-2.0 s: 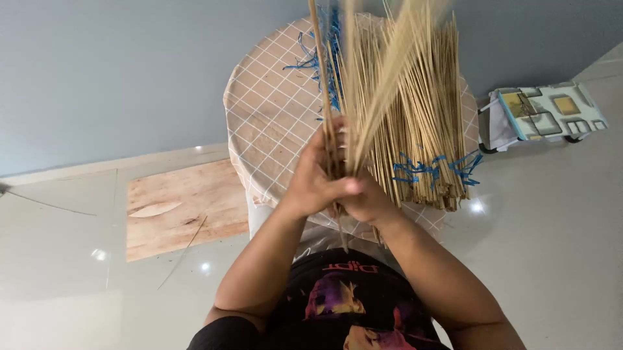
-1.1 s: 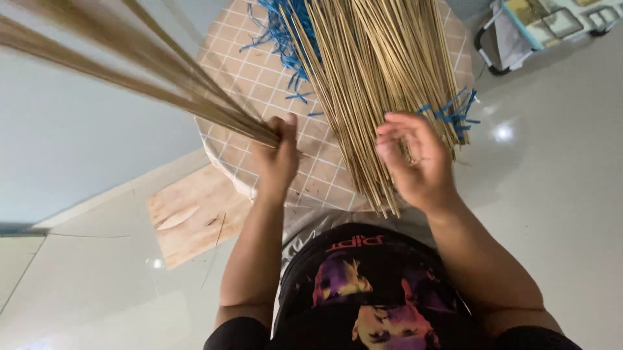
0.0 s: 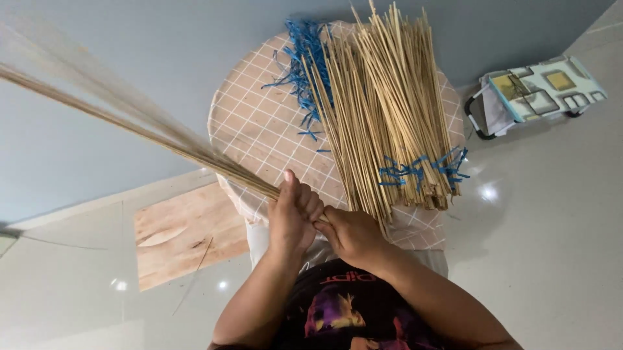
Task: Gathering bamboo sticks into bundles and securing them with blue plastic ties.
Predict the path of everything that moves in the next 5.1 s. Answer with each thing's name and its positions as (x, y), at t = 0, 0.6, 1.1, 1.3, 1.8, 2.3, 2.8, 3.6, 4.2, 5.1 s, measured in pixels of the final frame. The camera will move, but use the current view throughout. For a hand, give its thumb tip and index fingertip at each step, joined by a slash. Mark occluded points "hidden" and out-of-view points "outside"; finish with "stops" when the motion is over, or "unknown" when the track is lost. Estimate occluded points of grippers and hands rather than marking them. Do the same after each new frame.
bundle of bamboo sticks: (180, 141) (165, 147) (162, 144) (144, 180) (170, 152) (206, 252) (201, 239) (247, 211) (293, 211) (274, 232)
blue plastic tie: hidden hidden hidden hidden hidden hidden (275, 80) (338, 203) (331, 176) (345, 244)
left hand: (285, 175)/(292, 202) (296, 181)/(291, 205) (310, 211)/(299, 237) (293, 227)/(283, 252) (282, 267)/(282, 247) (263, 196)/(258, 207) (255, 175)/(254, 192) (312, 188)/(305, 196) (357, 186)/(360, 154) (342, 228)/(347, 211)
right hand: (318, 225)/(325, 226) (312, 231)/(321, 241) (317, 245)/(322, 265) (319, 254)/(323, 277) (324, 222)/(333, 228) (279, 160)/(288, 146) (285, 81)/(289, 87) (320, 153)/(311, 142) (352, 186)/(344, 183) (341, 194)/(332, 200)

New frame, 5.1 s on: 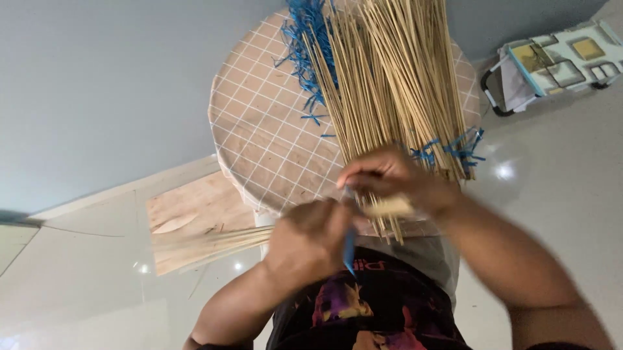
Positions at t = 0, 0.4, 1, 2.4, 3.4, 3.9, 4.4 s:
bundle of bamboo sticks: (274, 231) (270, 231) (248, 222) (298, 148) (295, 158) (305, 167) (305, 157)
blue plastic tie: (349, 243) (356, 219) (340, 201) (336, 192) (340, 201) (342, 226) (333, 219)
left hand: (346, 226)/(352, 208) (348, 223)/(346, 216) (335, 202)/(331, 201) (331, 195)/(330, 192) (336, 206)/(335, 204) (333, 224)/(329, 208) (338, 226)/(338, 207)
right hand: (344, 190)/(335, 196) (378, 212)/(379, 215) (346, 213)/(345, 211) (351, 205)/(339, 198) (341, 206)/(338, 201) (342, 228)/(342, 228) (342, 217)/(337, 221)

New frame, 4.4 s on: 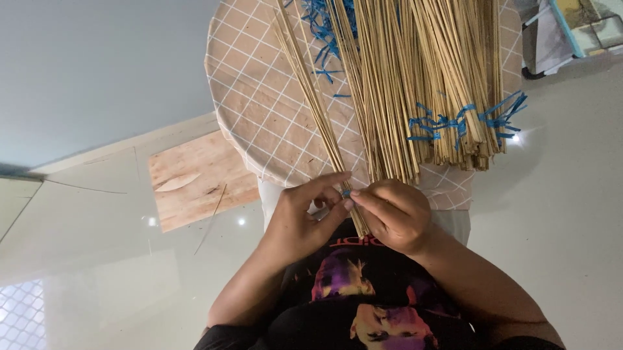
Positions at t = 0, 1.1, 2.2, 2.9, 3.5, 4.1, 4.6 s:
bundle of bamboo sticks: (317, 122) (282, 110) outside (451, 44) stops
blue plastic tie: (347, 194) (341, 221) (534, 136) (505, 112) (510, 123) stops
bundle of bamboo sticks: hidden hidden hidden (365, 85) (346, 98) (335, 78) (344, 40)
left hand: (353, 204)/(354, 182) (316, 163)/(329, 158) (358, 142)/(357, 128) (411, 151)/(363, 99) (358, 113)/(340, 114) (328, 115)/(325, 119) (333, 125)/(345, 124)
right hand: (357, 193)/(351, 197) (420, 197)/(405, 176) (535, 139)/(520, 117) (502, 112)/(500, 107) (536, 116)/(528, 104) (549, 147)/(568, 124) (406, 179)/(400, 160)

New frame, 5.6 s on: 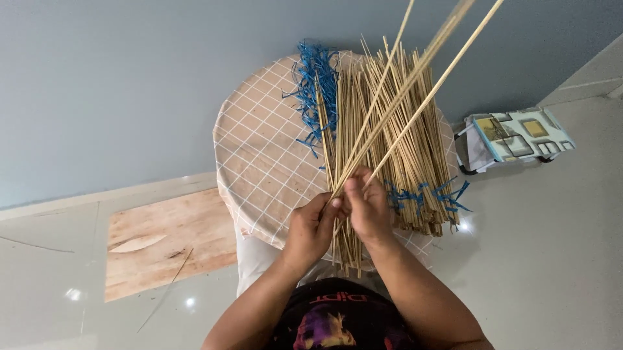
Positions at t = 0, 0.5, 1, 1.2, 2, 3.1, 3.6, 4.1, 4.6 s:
bundle of bamboo sticks: (387, 122) (404, 130) (438, 142) (432, 139) (193, 123) (413, 140) (395, 149) (475, 155) (462, 150)
left hand: (339, 200)/(347, 200) (350, 204)/(350, 203) (317, 195)/(323, 197) (350, 207)/(351, 200) (271, 166)/(287, 162) (312, 189)/(314, 200) (308, 232)/(300, 251) (352, 235)/(326, 235) (339, 252)/(322, 249)
right hand: (350, 179)/(347, 177) (361, 176)/(349, 179) (396, 157)/(381, 162) (381, 153)/(360, 163) (273, 204)/(271, 201) (401, 185)/(386, 188) (370, 193)/(362, 194) (435, 179)/(417, 179) (413, 184)/(400, 198)

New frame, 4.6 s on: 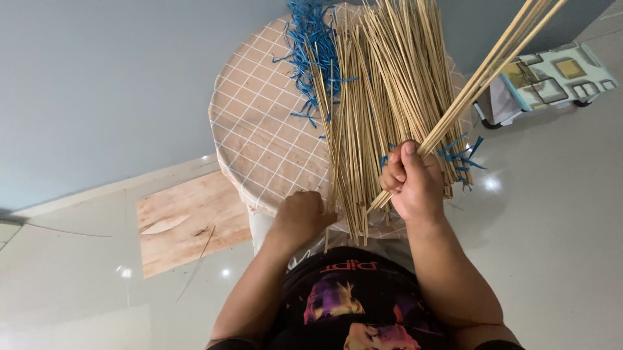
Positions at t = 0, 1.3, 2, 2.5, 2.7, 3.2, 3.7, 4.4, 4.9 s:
bundle of bamboo sticks: (462, 102) (447, 105) (423, 115) (440, 111) (453, 111) (437, 111) (494, 110) (378, 102) (380, 120)
left hand: (339, 223)/(323, 221) (325, 219)/(303, 228) (301, 230)/(301, 250) (331, 200)/(320, 203) (339, 203)/(324, 205) (317, 191)/(317, 182) (332, 192)/(318, 190) (304, 186)/(302, 187) (339, 200)/(338, 198)
right hand: (410, 146)/(397, 162) (420, 138)/(398, 136) (384, 157)/(367, 158) (406, 149)/(387, 154) (404, 155)/(387, 172) (390, 156)/(377, 171) (447, 129)/(421, 139) (342, 149)/(333, 171) (342, 170)/(327, 177)

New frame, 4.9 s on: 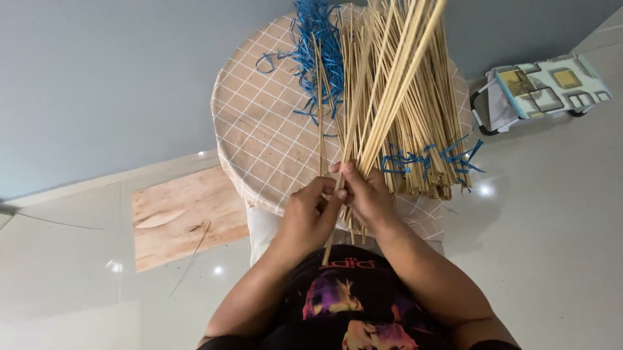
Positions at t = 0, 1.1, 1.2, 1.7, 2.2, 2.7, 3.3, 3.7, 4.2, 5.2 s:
bundle of bamboo sticks: (386, 117) (327, 105) (182, 102) (169, 129) (175, 152) (350, 117) (393, 109) (378, 101) (396, 102) (186, 89)
left hand: (343, 195)/(341, 193) (317, 189)/(280, 135) (301, 189)/(275, 127) (243, 149)/(257, 176) (237, 152)/(257, 180) (317, 157)/(323, 156) (319, 175)/(319, 177) (345, 184)/(343, 184) (346, 185)/(343, 182) (298, 154)/(297, 171)
right hand: (345, 165)/(330, 172) (308, 163)/(311, 177) (275, 188)/(277, 191) (298, 211)/(298, 205) (320, 196)/(311, 177) (335, 183)/(345, 213) (360, 157)/(368, 187) (341, 163)/(341, 174) (348, 167)/(339, 164) (294, 198)/(290, 197)

